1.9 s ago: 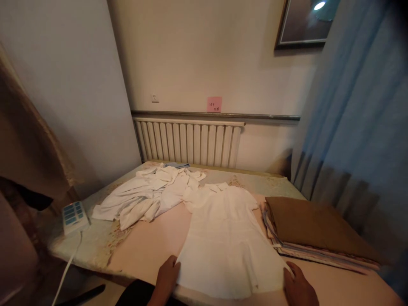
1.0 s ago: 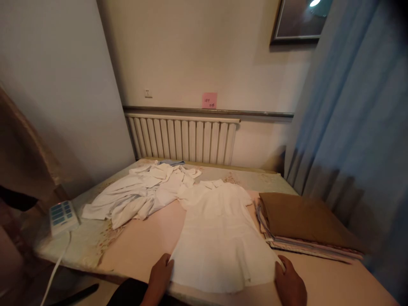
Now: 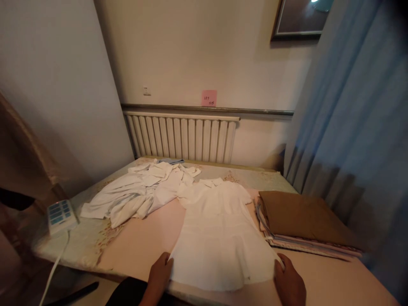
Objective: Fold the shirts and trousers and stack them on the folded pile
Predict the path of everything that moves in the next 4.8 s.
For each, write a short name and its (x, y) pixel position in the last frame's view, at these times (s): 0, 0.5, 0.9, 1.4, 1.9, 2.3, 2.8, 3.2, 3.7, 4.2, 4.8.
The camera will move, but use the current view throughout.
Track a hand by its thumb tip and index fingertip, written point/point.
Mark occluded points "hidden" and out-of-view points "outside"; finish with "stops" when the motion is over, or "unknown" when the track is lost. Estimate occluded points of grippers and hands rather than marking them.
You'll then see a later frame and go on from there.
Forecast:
white short-sleeved collared shirt: (217, 232) (216, 233) (214, 236) (212, 242) stops
left hand: (169, 258)/(171, 263) (169, 258)/(172, 263) (161, 261)/(164, 262) (151, 265)/(153, 263) (206, 274)/(207, 262) outside/(212, 277) (203, 302)/(209, 279) (198, 295)/(206, 279) (197, 266)/(200, 268) (196, 266)/(199, 267) (200, 264)/(201, 271)
right hand: (279, 260)/(278, 256) (279, 260)/(278, 256) (280, 273)/(276, 263) (280, 303)/(273, 283) (244, 272)/(240, 256) (244, 276)/(239, 259) (245, 276)/(240, 260) (246, 275)/(240, 259) (235, 282)/(231, 276) (214, 305)/(212, 300) (212, 305)/outside

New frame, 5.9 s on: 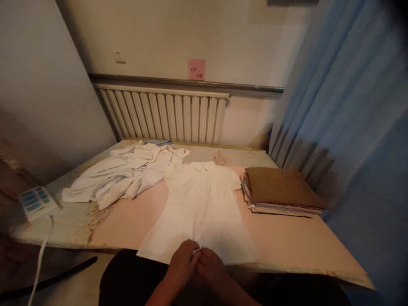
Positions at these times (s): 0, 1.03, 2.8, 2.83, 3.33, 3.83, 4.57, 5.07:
white short-sleeved collared shirt: (201, 212) (203, 214) (196, 203) stops
left hand: (199, 251)/(200, 253) (145, 246)/(149, 242) (165, 187)/(165, 187) (165, 187)/(165, 188) unknown
right hand: (191, 267)/(190, 267) (258, 242)/(254, 235) (226, 221)/(221, 212) stops

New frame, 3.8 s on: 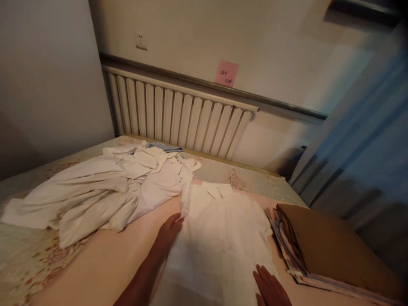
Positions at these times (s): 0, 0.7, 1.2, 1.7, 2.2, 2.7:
white short-sleeved collared shirt: (217, 258) (217, 258) (218, 259) (215, 255) (209, 247) (208, 245)
left hand: (183, 224)/(184, 216) (175, 224)/(178, 219) (179, 227)/(177, 224) (178, 226)/(179, 220) (177, 224)/(182, 222) (175, 225)/(179, 226)

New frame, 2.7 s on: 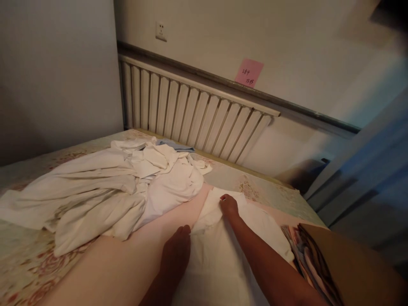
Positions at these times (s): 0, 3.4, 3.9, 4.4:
white short-sleeved collared shirt: (221, 265) (245, 283) stops
left hand: (186, 237)/(189, 239) outside outside outside
right hand: (223, 203)/(220, 201) (218, 195)/(214, 194) (212, 197)/(210, 198) (212, 194)/(210, 194)

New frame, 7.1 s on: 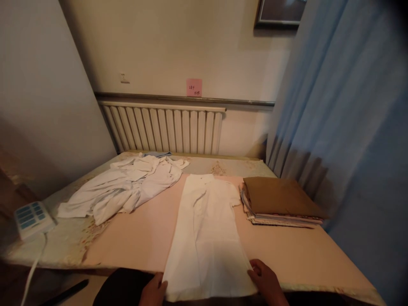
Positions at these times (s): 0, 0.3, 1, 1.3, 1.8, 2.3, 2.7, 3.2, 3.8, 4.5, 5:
left hand: (165, 282)/(168, 282) (165, 283)/(167, 286) (166, 284)/(163, 292) (169, 280)/(161, 292) (170, 281)/(168, 290) (170, 279)/(169, 284) (165, 282)/(166, 283) (183, 249)/(183, 236) (201, 239)/(201, 224) stops
right hand: (251, 270)/(249, 271) (251, 270)/(249, 271) (253, 269)/(251, 265) (225, 256)/(224, 256) (195, 271)/(193, 269) (193, 285)/(190, 282) (194, 292)/(190, 287) (200, 304)/(193, 291) (226, 260)/(221, 244) (215, 248)/(215, 234) (211, 244)/(211, 231)

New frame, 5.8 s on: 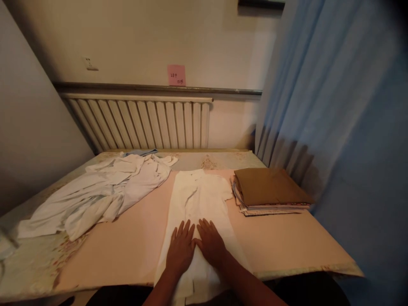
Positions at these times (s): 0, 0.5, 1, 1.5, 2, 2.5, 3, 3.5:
right hand: (197, 239)/(196, 226) (213, 232)/(216, 219) (215, 232)/(216, 221) stops

